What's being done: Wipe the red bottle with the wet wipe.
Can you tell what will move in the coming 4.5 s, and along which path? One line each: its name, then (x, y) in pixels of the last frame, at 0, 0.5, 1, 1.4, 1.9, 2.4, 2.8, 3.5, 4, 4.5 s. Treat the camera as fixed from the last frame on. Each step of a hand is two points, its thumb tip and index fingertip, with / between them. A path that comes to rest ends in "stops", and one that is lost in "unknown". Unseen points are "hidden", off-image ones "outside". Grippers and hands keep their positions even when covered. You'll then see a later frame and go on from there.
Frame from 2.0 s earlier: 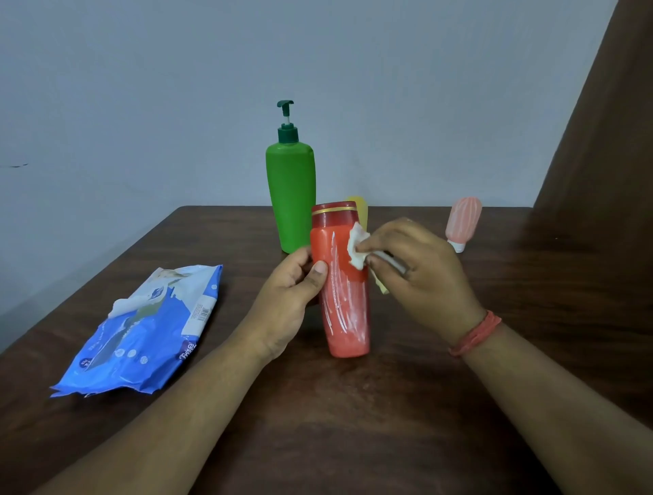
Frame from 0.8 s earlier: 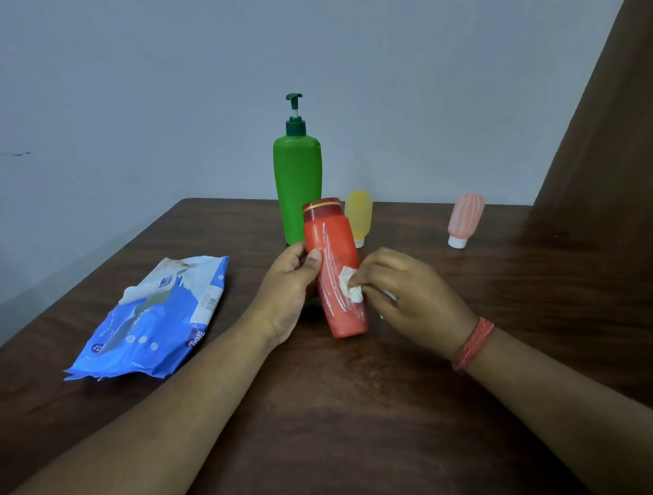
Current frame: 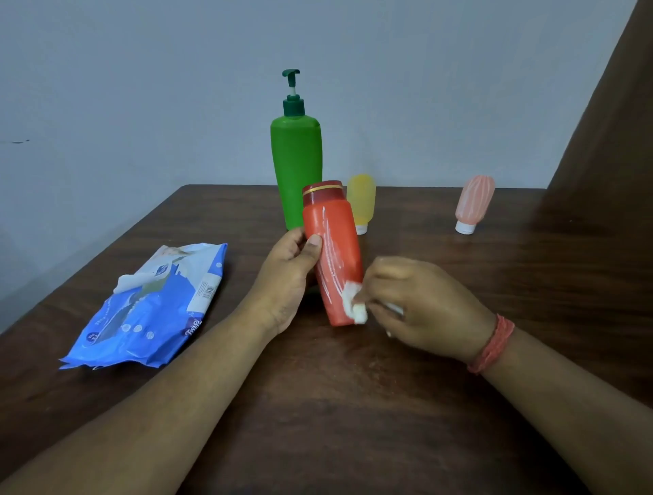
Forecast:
white wet wipe: (354, 302) (356, 291) (342, 305) (340, 304) (341, 298) (342, 301) (349, 262) (327, 304) (336, 277) (351, 261)
left hand: (317, 236)/(329, 230) (321, 231)/(326, 225) (318, 233)/(317, 231) (316, 233)/(314, 229) (321, 233)/(322, 228) (320, 233)/(320, 227) (326, 233)/(325, 223) (324, 231)/(321, 224) (327, 233)/(327, 225) (329, 238)/(333, 226)
right hand: (370, 301)/(359, 302) (369, 291)/(360, 288) (358, 307)/(350, 303) (357, 305)/(349, 299) (357, 298)/(350, 290) (358, 302)/(348, 295) (365, 268)/(357, 257) (345, 309)/(332, 298) (356, 280)/(347, 263) (366, 266)/(361, 255)

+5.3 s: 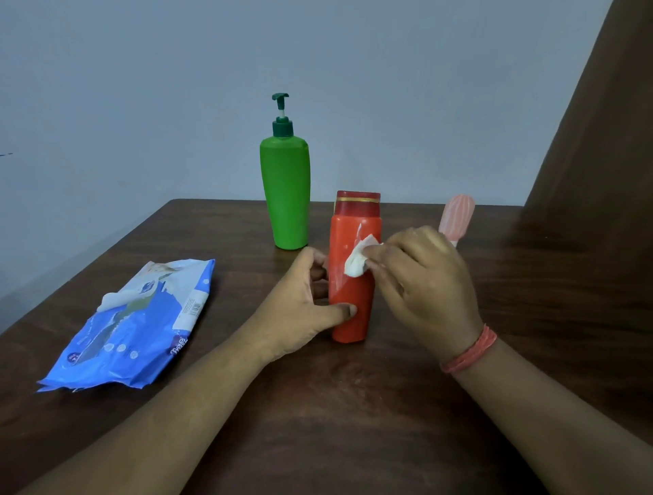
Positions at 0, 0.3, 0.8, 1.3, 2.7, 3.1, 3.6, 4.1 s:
red shampoo bottle: (353, 266) (364, 268) (367, 265) (374, 262) (342, 247) (321, 244) (311, 243) (313, 244)
white wet wipe: (359, 256) (367, 243) (363, 253) (351, 270) (358, 259) (332, 295) (348, 265) (334, 280)
left hand: (355, 311)/(338, 273) (368, 312)/(354, 270) (360, 304)/(354, 262) (358, 299)/(337, 254) (337, 280)/(316, 250) (322, 265)/(300, 247) (310, 253)/(298, 242) (313, 253)/(302, 243)
right hand: (376, 255)/(373, 251) (382, 245)/(383, 237) (379, 256)/(376, 246) (372, 270)/(359, 261) (368, 268)/(362, 262) (344, 294)/(346, 296) (360, 267)/(364, 270) (342, 274)/(350, 281)

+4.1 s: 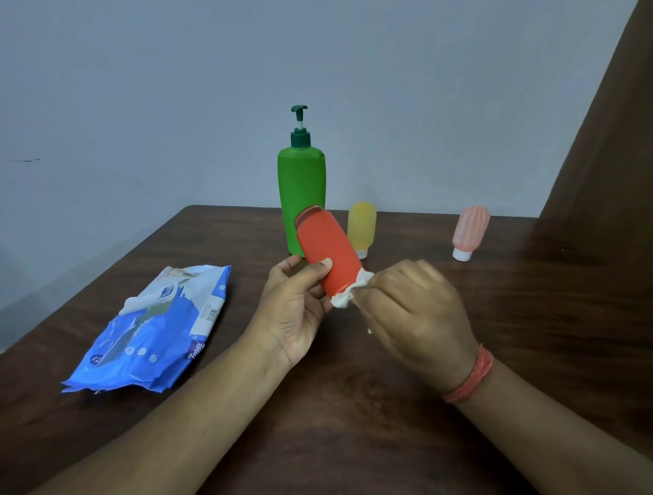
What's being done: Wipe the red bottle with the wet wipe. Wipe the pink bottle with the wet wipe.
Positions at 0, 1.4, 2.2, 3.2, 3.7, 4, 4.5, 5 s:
red shampoo bottle: (330, 253) (362, 263) (378, 278) (395, 258) (422, 220) (421, 212) stops
white wet wipe: (351, 290) (408, 259) (416, 265) (537, 239) (544, 252) (539, 254) (538, 254) (567, 258)
left hand: (330, 262)/(317, 252) (359, 304)/(326, 236) (372, 321)/(358, 243) (385, 297)/(369, 237) (417, 251)/(393, 212) (414, 242)/(393, 210) (416, 252)/(390, 222) (467, 262)/(440, 238)
right hand: (360, 284)/(367, 291) (410, 254)/(409, 252) (418, 249)/(410, 241) (546, 229)/(554, 229) (554, 247)/(555, 244) (552, 248)/(552, 245) (549, 248)/(551, 246) (576, 256)/(582, 250)

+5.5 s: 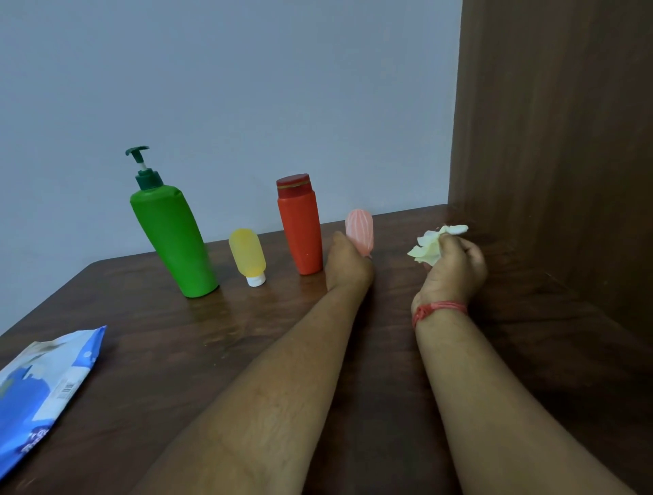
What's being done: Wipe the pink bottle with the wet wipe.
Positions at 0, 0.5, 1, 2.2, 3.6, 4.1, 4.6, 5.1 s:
white wet wipe: (432, 245) (384, 243) (253, 309) (252, 304) (271, 283) (258, 291) (263, 275) (257, 295)
small pink bottle with white cap: (360, 234) (320, 272) (215, 296) (234, 303) (239, 302) (220, 293) (236, 304) (239, 304)
left hand: (365, 257)/(348, 242) (337, 300)/(318, 279) (236, 326)/(216, 318) (245, 337)/(237, 326) (248, 337)/(238, 319) (230, 330)/(227, 318) (242, 339)/(235, 322) (245, 339)/(236, 320)
right hand: (439, 239)/(440, 235) (393, 235)/(392, 235) (256, 306)/(253, 303) (258, 314)/(257, 308) (277, 289)/(272, 279) (264, 294)/(260, 288) (279, 280)/(269, 270) (268, 295)/(262, 288)

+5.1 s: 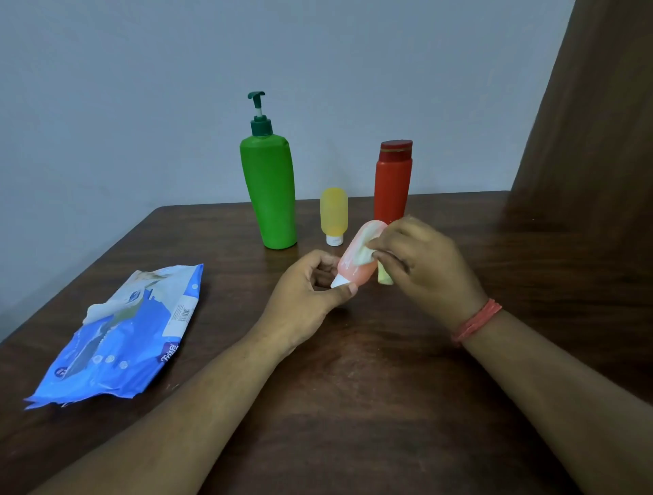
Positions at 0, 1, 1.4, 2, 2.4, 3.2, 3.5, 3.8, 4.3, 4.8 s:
white wet wipe: (370, 249) (361, 247) (379, 239) (356, 247) (355, 246) (357, 243) (351, 247) (350, 249) (386, 227) (379, 232)
small pink bottle with white cap: (361, 254) (365, 264) (369, 259) (361, 266) (357, 266) (358, 256) (357, 237) (359, 233) (366, 247) (368, 256)
left hand: (356, 288)/(348, 270) (356, 279)/(347, 265) (350, 277)/(343, 259) (353, 272)/(341, 257) (348, 268)/(341, 258) (344, 263)/(336, 254) (336, 260)/(330, 256) (349, 269)/(335, 265) (358, 282)/(339, 273) (350, 281)/(339, 269)
right hand: (382, 250)/(376, 243) (375, 255)/(370, 246) (390, 244)/(386, 235) (370, 254)/(366, 246) (367, 256)/(364, 248) (371, 256)/(366, 243) (370, 261)/(363, 247) (369, 262)/(362, 251) (396, 233)/(394, 222) (391, 242)/(385, 230)

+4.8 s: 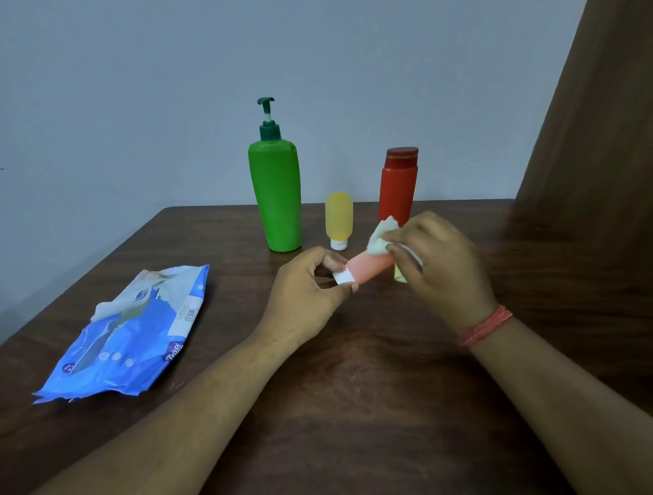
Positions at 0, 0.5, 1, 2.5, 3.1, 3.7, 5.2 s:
white wet wipe: (384, 238) (351, 259) (354, 252) (402, 245) (365, 272) (369, 261) (372, 250)
small pink bottle with white cap: (372, 261) (372, 245) (373, 239) (368, 251) (348, 236) (356, 239) (357, 237)
left hand: (355, 286)/(344, 274) (357, 277)/(344, 270) (357, 274)/(343, 268) (345, 270)/(337, 261) (344, 265)/(329, 267) (348, 267)/(333, 269) (348, 264)/(334, 270)
right hand: (395, 247)/(390, 236) (368, 276)/(357, 265) (374, 267)/(365, 254) (400, 234)/(399, 225) (361, 263)/(361, 259) (371, 258)/(369, 252) (377, 248)/(376, 247)

